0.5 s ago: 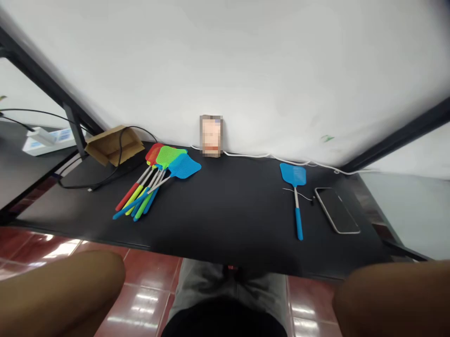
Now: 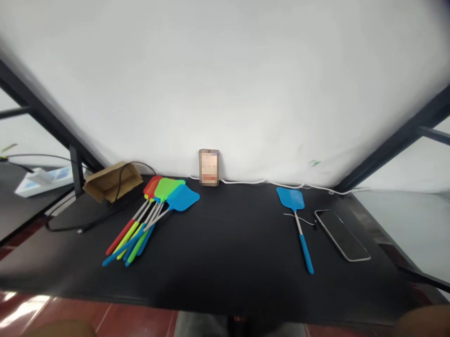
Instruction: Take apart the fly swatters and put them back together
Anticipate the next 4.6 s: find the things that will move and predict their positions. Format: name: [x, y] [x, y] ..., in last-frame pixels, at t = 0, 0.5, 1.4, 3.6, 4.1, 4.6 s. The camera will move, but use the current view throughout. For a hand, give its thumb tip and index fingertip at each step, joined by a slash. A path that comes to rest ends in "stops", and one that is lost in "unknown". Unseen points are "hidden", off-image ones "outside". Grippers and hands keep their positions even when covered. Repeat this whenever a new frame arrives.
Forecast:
blue fly swatter head: [183, 198] [183, 198] [204, 188] [238, 192] [234, 194] [246, 187]
metal swatter rod: [157, 219] [157, 219] [214, 228] [249, 226] [249, 232] [242, 236]
blue handle grip: [123, 248] [123, 248] [220, 258] hidden hidden [278, 246]

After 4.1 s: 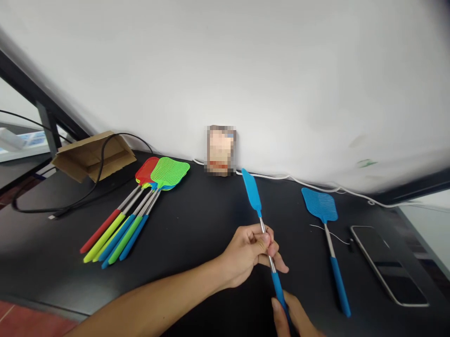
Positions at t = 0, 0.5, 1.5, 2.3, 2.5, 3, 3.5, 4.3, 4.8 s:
blue fly swatter head: [252, 191] [271, 184] [280, 202] [317, 206] [327, 203] [275, 211] stops
metal swatter rod: [267, 244] [255, 246] [243, 265] [244, 270] [241, 257] [227, 230] [238, 242] [240, 228] [242, 210]
blue handle grip: hidden [312, 279] [267, 226] [267, 226] [267, 226] [267, 226] [264, 227] [271, 221] [276, 226]
left hand: [276, 232]/[273, 244] [271, 226]/[276, 217] [268, 226]/[265, 240] [275, 244]/[274, 255] [262, 219]/[264, 232] [241, 204]/[241, 201] [248, 225]/[238, 235] [244, 220]/[238, 227] [244, 203]/[246, 212]

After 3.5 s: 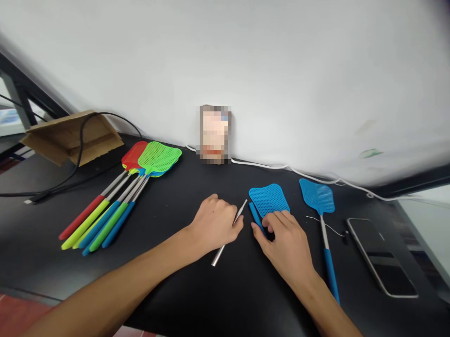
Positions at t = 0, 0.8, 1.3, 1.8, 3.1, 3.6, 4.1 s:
metal swatter rod: [230, 232] [233, 218] [236, 199] [224, 181] [240, 196] stops
blue handle grip: [257, 218] [265, 211] [269, 217] [270, 223] [259, 245] [239, 252] [216, 250]
left hand: [241, 215]/[230, 225] [237, 210]/[231, 217] [237, 192]/[239, 202] [226, 174]/[226, 181] [254, 210]/[251, 215] [250, 201]/[247, 214] [248, 202]/[252, 200]
right hand: [256, 223]/[265, 232] [265, 217]/[268, 222] [267, 220]/[263, 210] [265, 226]/[260, 213] [263, 233]/[252, 234] unknown

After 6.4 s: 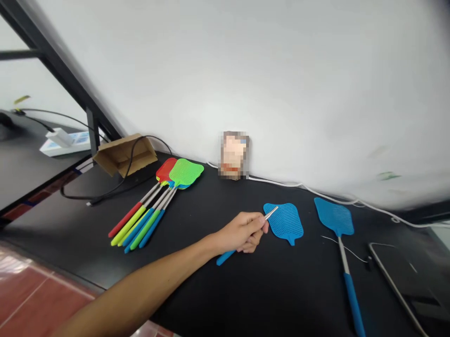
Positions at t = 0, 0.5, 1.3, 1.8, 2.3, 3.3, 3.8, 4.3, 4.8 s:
blue fly swatter head: [285, 222] [285, 222] [326, 193] [310, 196] [309, 196] [305, 199] [304, 203] [308, 211] [306, 210]
metal swatter rod: [264, 219] [262, 215] [276, 230] [279, 233] [280, 232] [274, 232] [275, 232] [281, 238] [278, 238]
blue handle grip: [226, 256] [245, 253] [241, 262] [243, 262] [243, 263] [245, 258] [244, 260] [240, 274] [241, 276]
left hand: [269, 217]/[266, 232] [263, 206]/[266, 213] [275, 228]/[275, 231] [275, 229]/[275, 230] [272, 228]/[280, 217] [270, 224]/[285, 230] [273, 228]/[285, 227] [280, 240]/[285, 242] [279, 237]/[284, 236]

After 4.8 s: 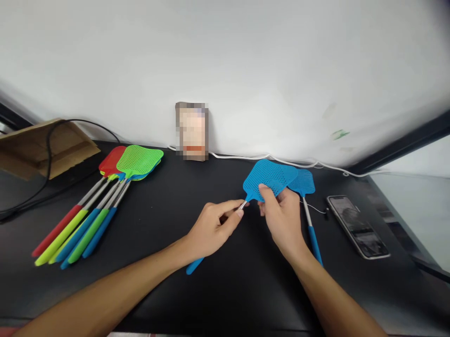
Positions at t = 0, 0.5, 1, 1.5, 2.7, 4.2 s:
blue fly swatter head: [268, 180] [244, 159] [310, 177] [305, 186] stops
metal swatter rod: [235, 213] [227, 205] [323, 213] hidden [315, 223] [315, 223]
blue handle grip: [196, 264] [208, 259] [336, 249] hidden [322, 263] [322, 263]
green fly swatter head: [139, 160] [139, 160] [139, 160] [139, 160] [159, 149] [249, 176]
metal swatter rod: [117, 193] [117, 193] [117, 193] [118, 194] [201, 190] [217, 246]
green handle grip: [89, 235] [89, 235] [89, 235] [103, 218] [227, 223] hidden
left hand: [244, 212]/[251, 209] [237, 198]/[238, 191] [235, 235]/[244, 229] [109, 213]/[102, 213] [207, 191]/[210, 198] [230, 212]/[233, 219]
right hand: [260, 184]/[264, 203] [220, 221]/[219, 222] [327, 236]/[321, 228] [282, 208]/[281, 199] [227, 213]/[219, 234] [254, 196]/[258, 214]

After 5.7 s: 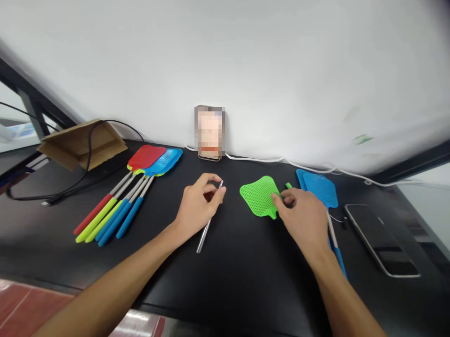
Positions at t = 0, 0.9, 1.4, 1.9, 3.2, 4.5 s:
green fly swatter head: [260, 197] [251, 199] stops
metal swatter rod: [210, 217] [210, 213] [219, 211] [206, 168] [214, 174] [225, 187]
green handle grip: [289, 186] [275, 195] [277, 197] [275, 200] [266, 210] [247, 215]
left hand: [226, 189]/[222, 186] [227, 205]/[210, 207] [225, 200]/[215, 206] [203, 161]/[209, 169] [218, 170]/[217, 175] [237, 190]/[237, 198]
right hand: [275, 194]/[282, 199] [275, 200]/[280, 201] [276, 200]/[282, 204] [270, 199]/[273, 196] [261, 211]/[262, 207] [249, 219]/[247, 221]

